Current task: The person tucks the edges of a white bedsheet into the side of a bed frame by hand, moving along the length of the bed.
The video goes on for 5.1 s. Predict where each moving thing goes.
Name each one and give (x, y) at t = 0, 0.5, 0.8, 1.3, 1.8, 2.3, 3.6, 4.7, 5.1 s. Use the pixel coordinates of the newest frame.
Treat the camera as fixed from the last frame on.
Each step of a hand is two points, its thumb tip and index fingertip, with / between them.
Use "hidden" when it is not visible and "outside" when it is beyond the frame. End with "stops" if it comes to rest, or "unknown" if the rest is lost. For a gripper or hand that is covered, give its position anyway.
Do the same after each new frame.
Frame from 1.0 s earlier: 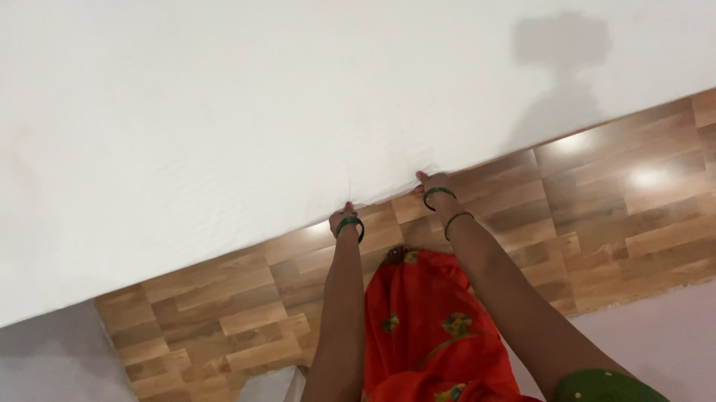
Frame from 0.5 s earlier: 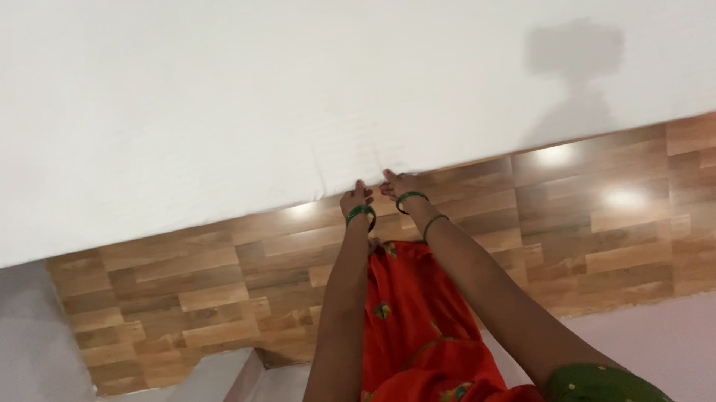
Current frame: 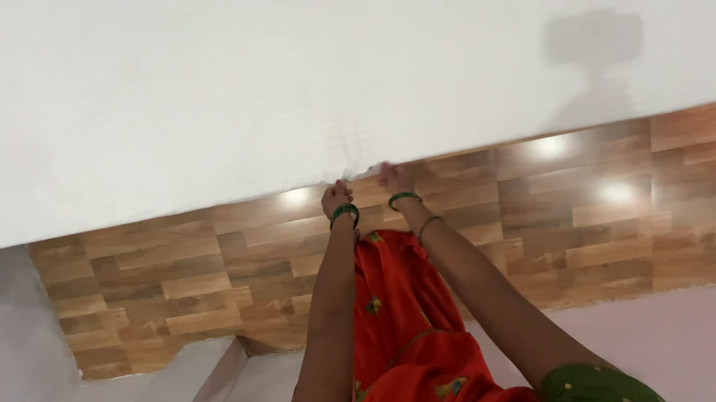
white bedsheet: (313, 92) (314, 97) (302, 95) (307, 99) (312, 99) (323, 94) (321, 213) stops
left hand: (338, 179)/(346, 188) (332, 168)/(336, 174) (358, 182)/(348, 174) (361, 198)/(346, 170) (362, 199)/(344, 171) (401, 194)/(401, 164) (428, 231)/(419, 199) (439, 214)/(425, 182) (458, 196)/(430, 165)
right hand: (382, 156)/(376, 158) (408, 151)/(403, 160) (414, 160)/(417, 156) (413, 181)/(415, 158) (425, 161)/(440, 139) (448, 170)/(431, 151) (426, 237)/(423, 202) (439, 217)/(430, 185) (451, 202)/(435, 170)

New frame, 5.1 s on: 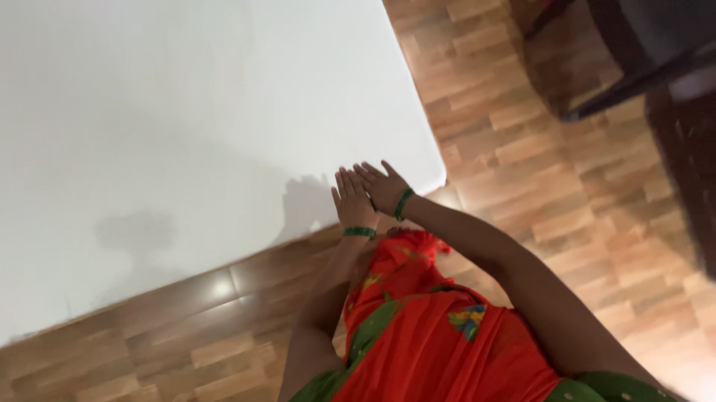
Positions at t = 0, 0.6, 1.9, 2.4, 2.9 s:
white bedsheet: (201, 134) (201, 134) (201, 134) (253, 262) (236, 290)
left hand: (376, 197)/(349, 170) (370, 202)/(349, 180) (370, 238)/(357, 237) (330, 250)/(328, 252) (334, 264)/(334, 266)
right hand: (370, 202)/(355, 175) (373, 208)/(353, 184) (366, 230)/(354, 224) (342, 232)/(343, 231) (339, 244)/(336, 237)

